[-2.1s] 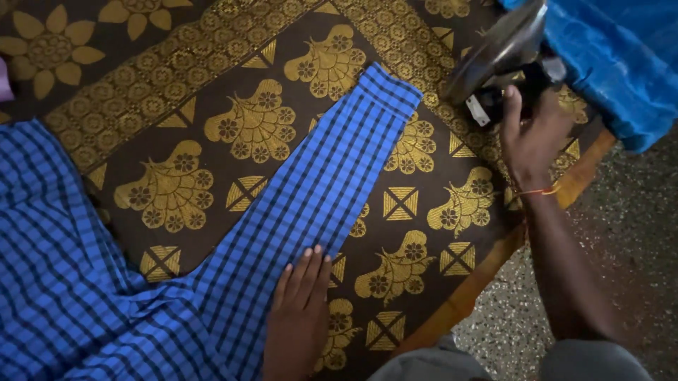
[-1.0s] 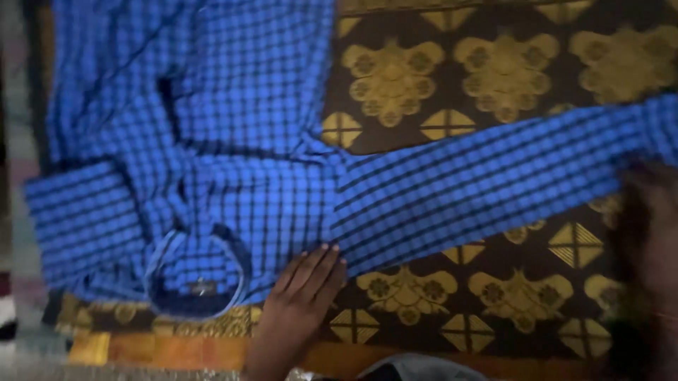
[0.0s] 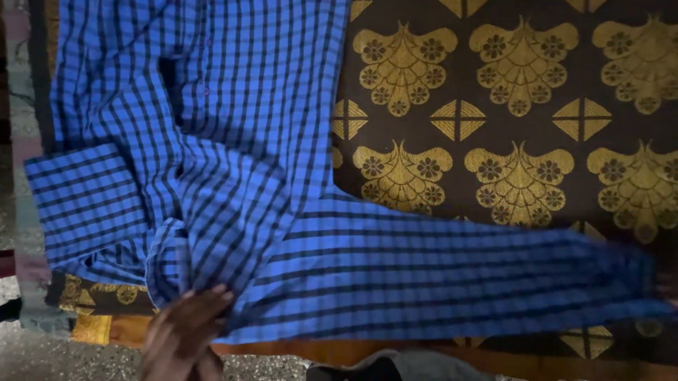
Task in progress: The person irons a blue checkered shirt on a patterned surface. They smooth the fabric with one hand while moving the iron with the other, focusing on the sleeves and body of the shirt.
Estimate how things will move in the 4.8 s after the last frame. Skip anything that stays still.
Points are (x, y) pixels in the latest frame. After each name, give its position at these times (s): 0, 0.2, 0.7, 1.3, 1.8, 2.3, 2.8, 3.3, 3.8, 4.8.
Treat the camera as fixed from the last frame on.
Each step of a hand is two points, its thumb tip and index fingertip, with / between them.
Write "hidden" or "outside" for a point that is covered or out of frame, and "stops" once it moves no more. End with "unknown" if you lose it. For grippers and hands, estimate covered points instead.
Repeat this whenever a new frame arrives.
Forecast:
blue checkered shirt: (249, 175) (251, 169) (291, 109) (323, 85) (356, 88) (416, 105) (426, 137) (434, 137) (447, 136) (451, 121)
left hand: (217, 321)/(224, 316) (180, 292)/(195, 279) (332, 30)/(353, 22) outside (370, 15)/outside (472, 149)/(479, 133) (552, 302)/(607, 294) (554, 320)/(603, 291) (556, 321)/(606, 296) (555, 325)/(619, 301)

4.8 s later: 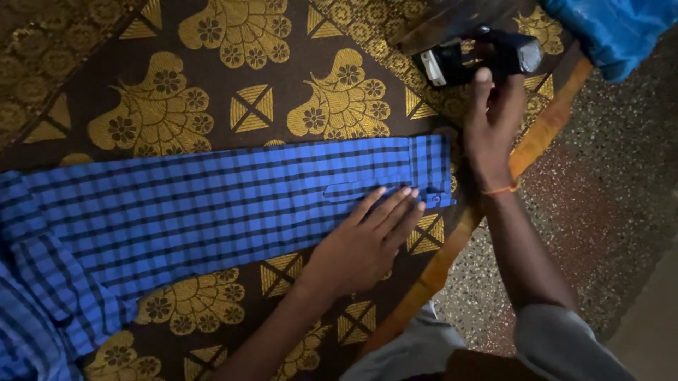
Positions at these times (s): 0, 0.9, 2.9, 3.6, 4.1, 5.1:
blue checkered shirt: (127, 233) (127, 233) outside outside outside outside
black-handled steel iron: (471, 44) (538, 142) hidden hidden outside outside
left hand: (399, 261)/(417, 206) (398, 156)/(380, 128) outside outside outside (291, 119)/(292, 65)
right hand: (483, 72)/(482, 59) (576, 138)/(571, 147) unknown

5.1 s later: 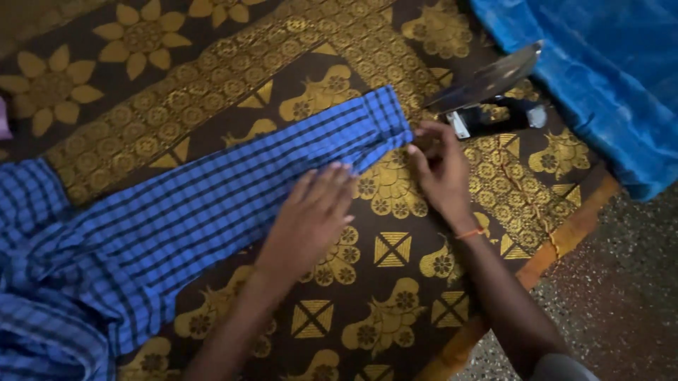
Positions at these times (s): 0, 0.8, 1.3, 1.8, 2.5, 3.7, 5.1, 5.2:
black-handled steel iron: (489, 99) (489, 99) (483, 129) (458, 148) (445, 138) (453, 184) (423, 170) (421, 171)
left hand: (348, 212)/(350, 176) (399, 187)/(393, 142) (399, 184)/(391, 141) (398, 184)/(388, 138) (388, 176)/(383, 141) (375, 175)/(381, 141) (361, 153)/(348, 133) (359, 154)/(349, 132)
right hand: (410, 147)/(422, 123) (489, 117)/(521, 105) (499, 120)/(514, 114) (468, 142)/(483, 123) (446, 124)/(474, 124) (458, 179)/(480, 175) (423, 155)/(455, 175) (422, 155)/(454, 173)

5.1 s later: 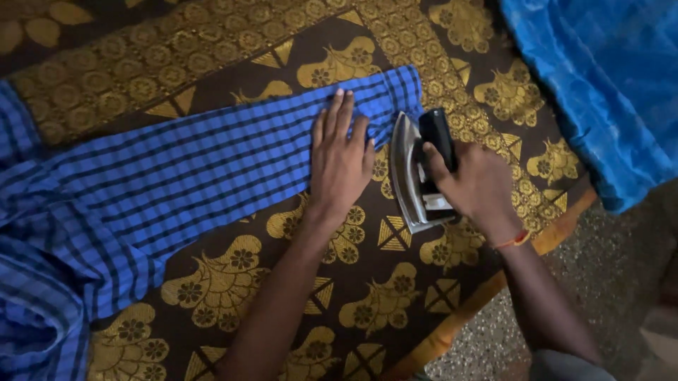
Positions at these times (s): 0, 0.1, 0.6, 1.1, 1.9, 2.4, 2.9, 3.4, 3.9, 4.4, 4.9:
black-handled steel iron: (422, 169) (421, 170) (422, 181) (423, 178) (454, 219) (480, 147) (397, 44) (389, 43) (390, 38) (389, 23) (390, 32)
left hand: (368, 143)/(360, 120) (367, 143)/(361, 119) (364, 142)/(360, 120) (365, 140)/(363, 119) (389, 153)/(392, 125) (404, 160)/(390, 112) (377, 136)/(357, 102) (359, 135)/(340, 97) (345, 129)/(315, 89) stops
right hand: (431, 154)/(453, 177) (430, 153)/(452, 176) (429, 158)/(449, 185) (429, 157)/(452, 184) (469, 209)/(472, 225) (500, 132)/(498, 145) (398, 1)/(420, 33) (389, 3)/(415, 34) outside/(414, 24) outside/(410, 7) outside/(415, 22)

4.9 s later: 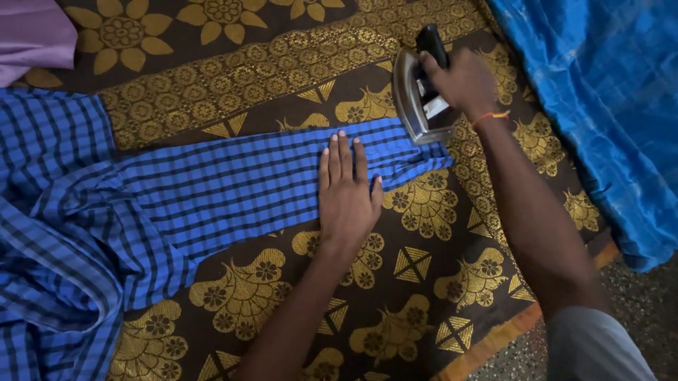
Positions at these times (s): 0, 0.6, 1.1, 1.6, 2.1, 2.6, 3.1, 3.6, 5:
blue checkered shirt: (117, 217) (117, 217) (117, 217) (117, 217) (117, 217) (17, 263) (60, 233) stops
black-handled steel iron: (423, 90) (436, 102) (539, 159) (525, 152) (516, 153) stops
left hand: (379, 175)/(353, 139) (379, 179)/(354, 145) (377, 178)/(353, 142) (375, 177)/(352, 142) (377, 179)/(353, 144) (341, 239)/(342, 210) (219, 276)/(188, 239) (272, 273)/(272, 227) (412, 227)/(411, 179)
right hand: (424, 57)/(445, 81) (443, 80)/(475, 99) (542, 175)/(536, 172) (530, 175)/(530, 170) (484, 198)/(508, 187) (408, 149)/(433, 152) (421, 160)/(455, 145) (341, 247)/(351, 196) (418, 202)/(419, 177)

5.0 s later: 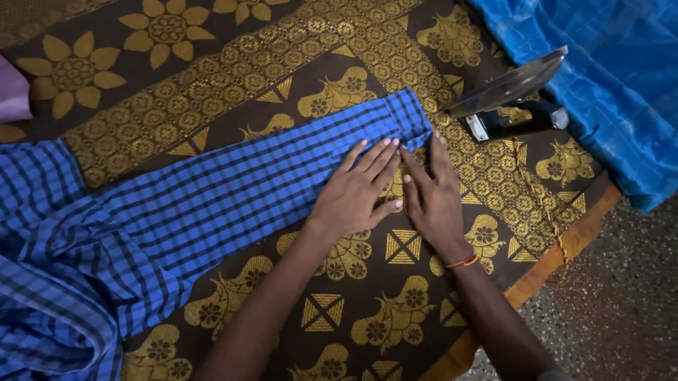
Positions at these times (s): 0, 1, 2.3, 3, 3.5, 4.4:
blue checkered shirt: (111, 243) (111, 243) (59, 275) (74, 272) stops
left hand: (402, 204)/(396, 153) (232, 301)/(190, 256) (90, 193)/(62, 191) (176, 239)/(134, 211) (169, 217)/(102, 193) (310, 194)/(314, 150)
right hand: (407, 176)/(405, 150) (332, 222)/(325, 188) (175, 293)/(150, 250) (158, 256)/(128, 218) (195, 230)/(177, 184) (346, 154)/(344, 117)

